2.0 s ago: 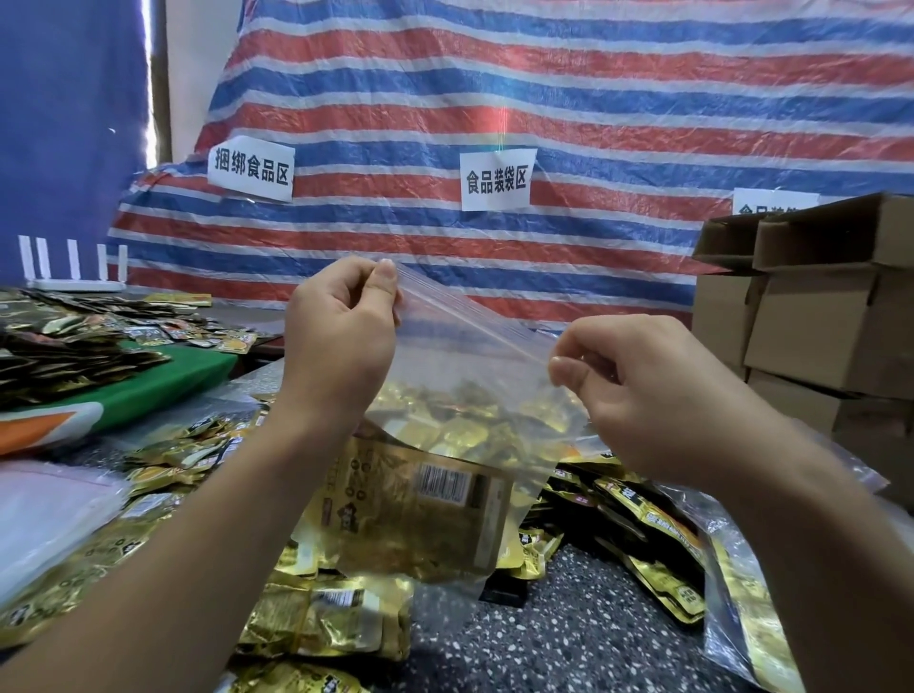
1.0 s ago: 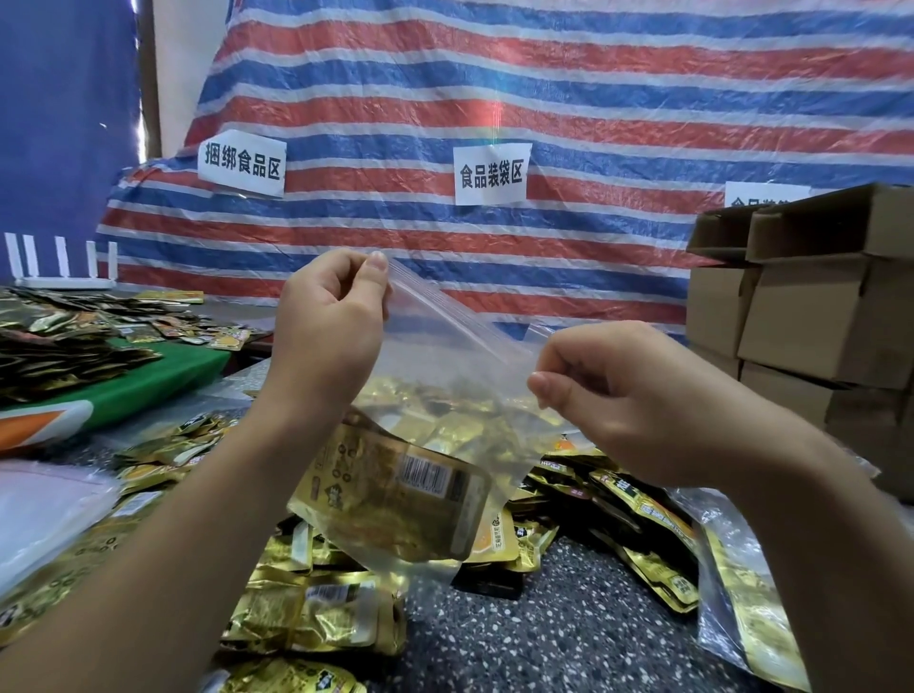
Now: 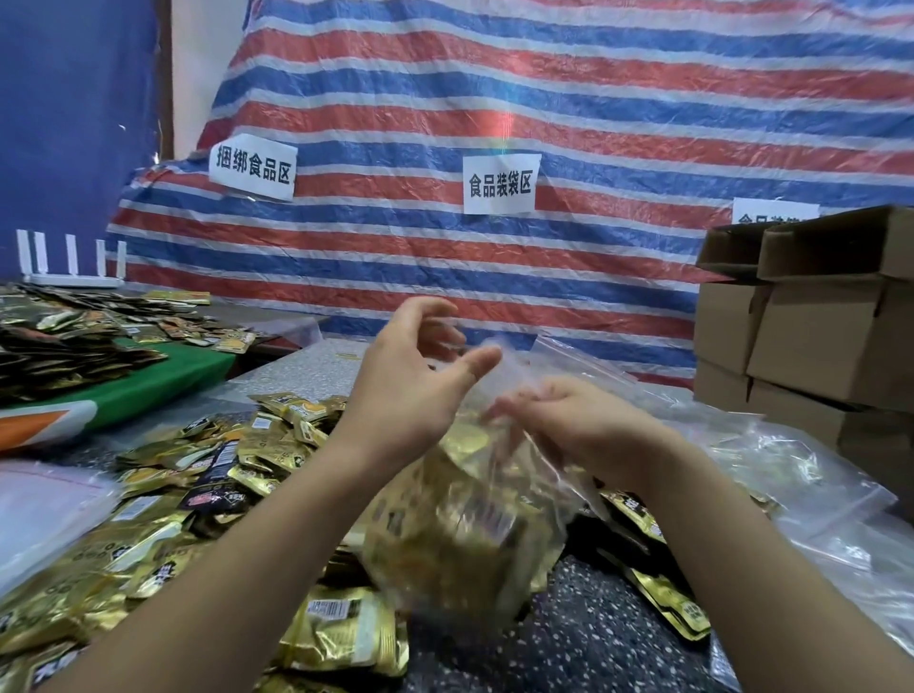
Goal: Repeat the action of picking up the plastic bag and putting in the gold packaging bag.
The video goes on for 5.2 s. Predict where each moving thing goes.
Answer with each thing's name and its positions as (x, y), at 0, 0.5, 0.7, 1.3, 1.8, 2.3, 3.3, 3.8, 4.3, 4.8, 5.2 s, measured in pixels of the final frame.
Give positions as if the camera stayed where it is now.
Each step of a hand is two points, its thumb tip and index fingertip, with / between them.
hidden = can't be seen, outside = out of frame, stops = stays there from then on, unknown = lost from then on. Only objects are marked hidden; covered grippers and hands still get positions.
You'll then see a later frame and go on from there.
clear zip bag with gold packets: (464, 522) (579, 566) (636, 587) (866, 675) stops
clear plastic zip bag: hidden hidden hidden hidden hidden hidden (491, 444) (567, 450) (556, 499) (551, 507) (528, 471)
left hand: (490, 343)/(461, 312) (478, 333)/(468, 318) (483, 341)/(485, 347) (459, 353)/(459, 387) (404, 390)/(395, 424) (106, 486)/(59, 499) (489, 364)/(499, 385) (537, 391)/(555, 359) (536, 406)/(570, 374) (502, 392)/(504, 398) (509, 416)/(488, 421)
right hand: (495, 398)/(478, 426) (632, 414)/(599, 429) (630, 412)/(599, 426) (535, 363)/(524, 382) (497, 379)/(488, 406) (471, 370)/(472, 443) (524, 357)/(462, 401) (559, 345)/(552, 393) (544, 340)/(511, 387) (512, 385)/(503, 401) (496, 399)/(490, 418)

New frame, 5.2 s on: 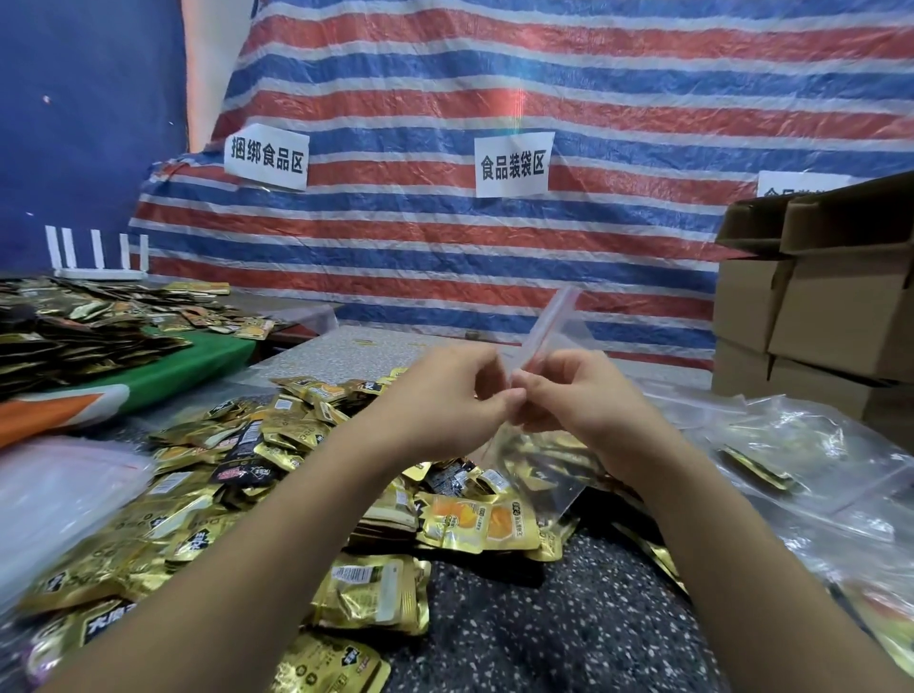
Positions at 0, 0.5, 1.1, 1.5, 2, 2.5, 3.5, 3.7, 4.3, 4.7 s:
clear plastic zip bag: (543, 443) (541, 457) (546, 460) (534, 424) (532, 413) (471, 416) (472, 482) (470, 501) (472, 510) (483, 499)
gold packet bundle with orange print: (478, 522) (478, 522) (478, 522) (478, 522) (478, 522) (478, 522) (508, 525) (549, 528) (617, 302) (592, 300)
left hand: (523, 389)/(502, 395) (524, 397)/(494, 414) (512, 368)/(508, 407) (478, 342)/(469, 369) (507, 360)/(498, 387) (435, 254)/(401, 331) (466, 281)/(409, 357) (465, 284)/(412, 357) (492, 327)/(430, 380) (478, 304)/(420, 371)
right hand: (510, 374)/(504, 392) (504, 389)/(502, 403) (513, 369)/(508, 389) (564, 368)/(572, 382) (593, 328)/(572, 376) (529, 427)/(521, 446) (470, 516)/(464, 494) (497, 491)/(486, 478) (655, 288)/(628, 280) (624, 277)/(615, 254)

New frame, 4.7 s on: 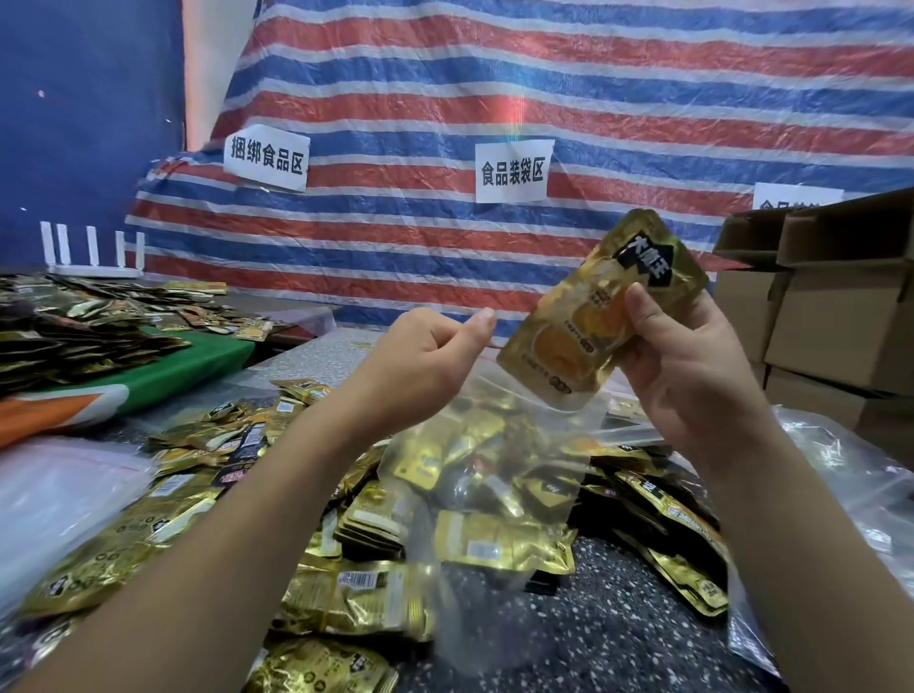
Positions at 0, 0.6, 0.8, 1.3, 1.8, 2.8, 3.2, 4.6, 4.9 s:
clear plastic zip bag: (493, 507) (479, 525) (480, 526) (510, 537) (518, 512) (533, 475) (542, 455) (465, 544) (467, 540)
gold packet bundle with orange print: (603, 310) (559, 397) (562, 399) (559, 464) (509, 571) (540, 556) (553, 557) (478, 606) (472, 603)
left hand: (490, 311)/(431, 377) (497, 312)/(441, 379) (492, 306)/(438, 378) (514, 320)/(457, 393) (528, 310)/(469, 387) (501, 390)/(491, 406) (497, 327)/(518, 368) (460, 385)/(427, 413) (469, 378)/(434, 415)
right hand: (635, 288)/(624, 265) (578, 327)/(545, 330) (580, 330)/(554, 336) (535, 402)/(514, 408) (511, 388)/(530, 423) (562, 381)/(571, 390) (590, 342)/(590, 356) unknown

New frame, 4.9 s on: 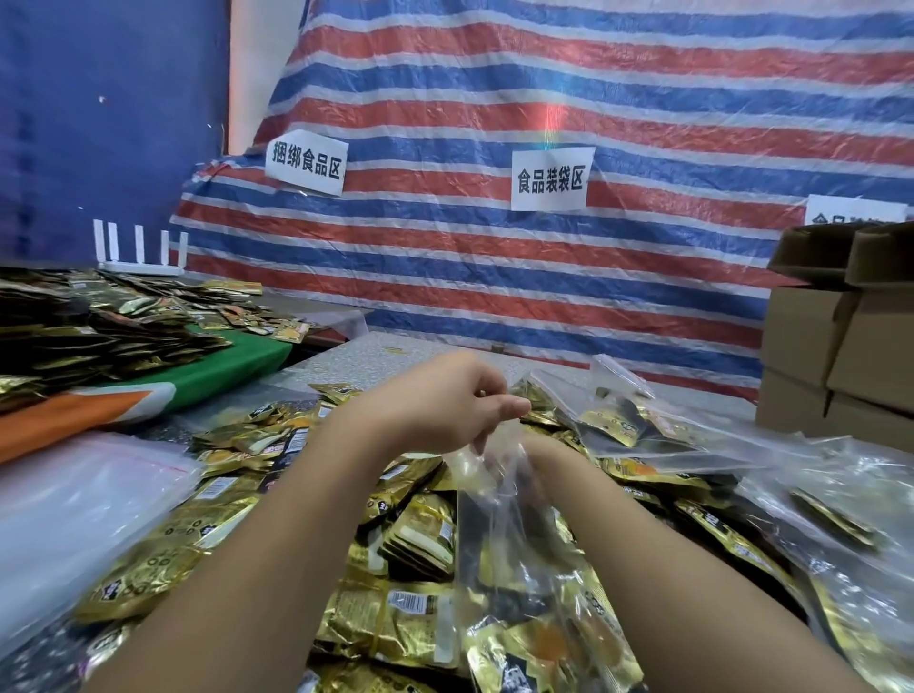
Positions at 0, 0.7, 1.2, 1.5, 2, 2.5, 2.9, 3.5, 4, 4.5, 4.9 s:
clear plastic zip bag: (528, 572) (584, 534) (601, 535) (588, 537) (593, 539) (590, 541) (600, 548) (620, 537) (631, 526) (648, 557) (641, 533)
gold packet bundle with orange print: (550, 650) (592, 630) (603, 633) (597, 634) (598, 636) (591, 634) (601, 646) (613, 653) (631, 649) (645, 668) (616, 628)
gold packet bundle with barcode: hidden (695, 280) (660, 348) (651, 381) (643, 426) (646, 432) (661, 456) (616, 557) (639, 555) (648, 557) (645, 549)
left hand: (530, 396)/(492, 434) (602, 378)/(555, 414) (610, 358)/(561, 396) (593, 337)/(544, 380) (595, 325)/(533, 387) (563, 332)/(554, 349) (567, 369)/(576, 372) (626, 415)/(592, 414) (612, 352)/(580, 312) (584, 401)/(580, 423) (621, 368)/(634, 393)

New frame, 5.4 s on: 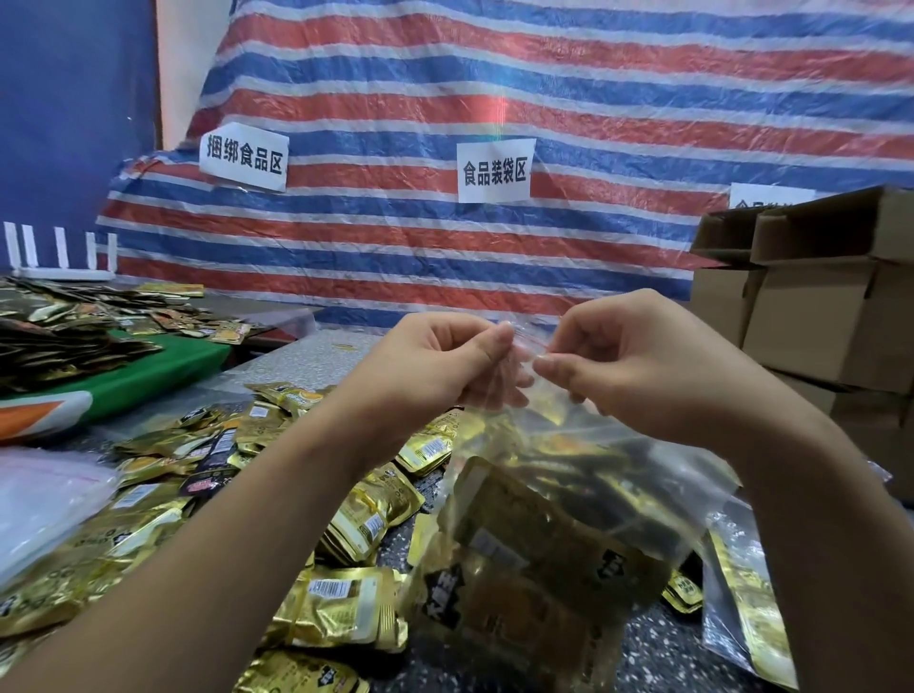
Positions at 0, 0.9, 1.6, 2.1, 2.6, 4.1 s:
clear plastic zip bag: (543, 507) (547, 511) (544, 513) (545, 506) (514, 487) (440, 466)
gold packet bundle with orange print: (514, 622) (511, 621) (504, 627) (503, 625) (472, 602) (384, 553)
gold packet bundle with barcode: (550, 536) (554, 541) (546, 539) (548, 535) (521, 516) (433, 495)
left hand: (506, 329)/(525, 368) (521, 333)/(534, 361) (526, 332)/(527, 360) (523, 323)/(528, 352) (506, 301)/(514, 329) (422, 259)/(436, 288)
right hand: (520, 354)/(548, 380) (528, 337)/(537, 366) (521, 338)/(538, 366) (530, 336)/(537, 359) (530, 325)/(545, 358) (503, 385)/(526, 407)

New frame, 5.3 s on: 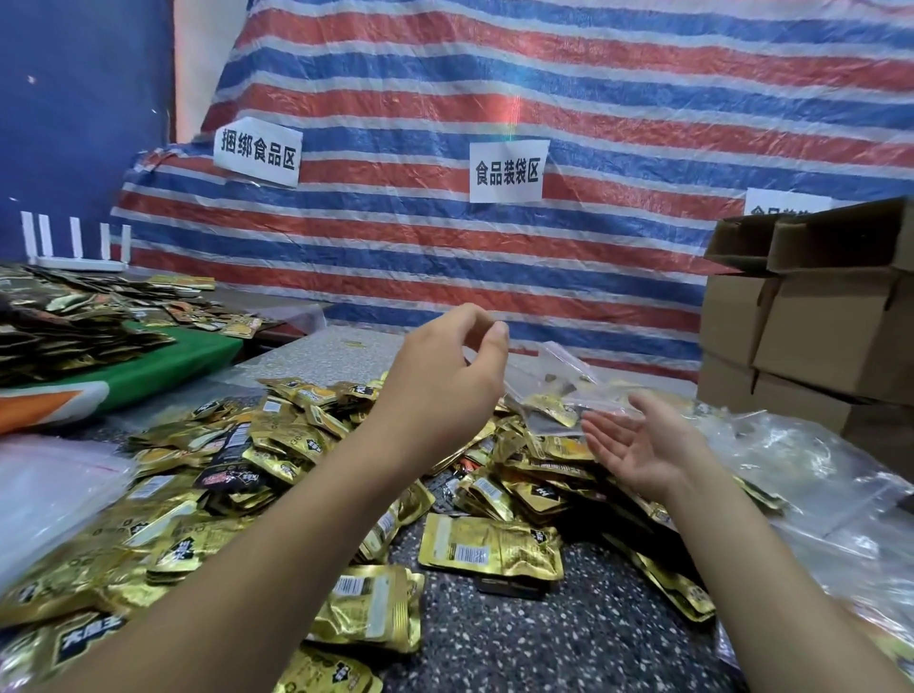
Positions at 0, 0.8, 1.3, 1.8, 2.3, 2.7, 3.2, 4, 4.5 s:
empty clear plastic zip bag: hidden hidden hidden outside (0, 532) (334, 502) (547, 495) (544, 491) (526, 457)
left hand: (503, 320)/(509, 344) (450, 357)/(420, 430) (125, 440)/(87, 441) (51, 468)/(65, 485) (86, 423)/(101, 418) (428, 395)/(427, 403) (502, 424)/(551, 380) (502, 395)/(495, 397) (511, 375)/(487, 412)
right hand: (620, 398)/(589, 419) (503, 366)/(498, 405) (485, 361)/(487, 419) (493, 364)/(488, 428) (468, 379)/(474, 436) (494, 361)/(451, 416) (541, 352)/(515, 390) (497, 384)/(489, 399) (492, 393)/(482, 410)

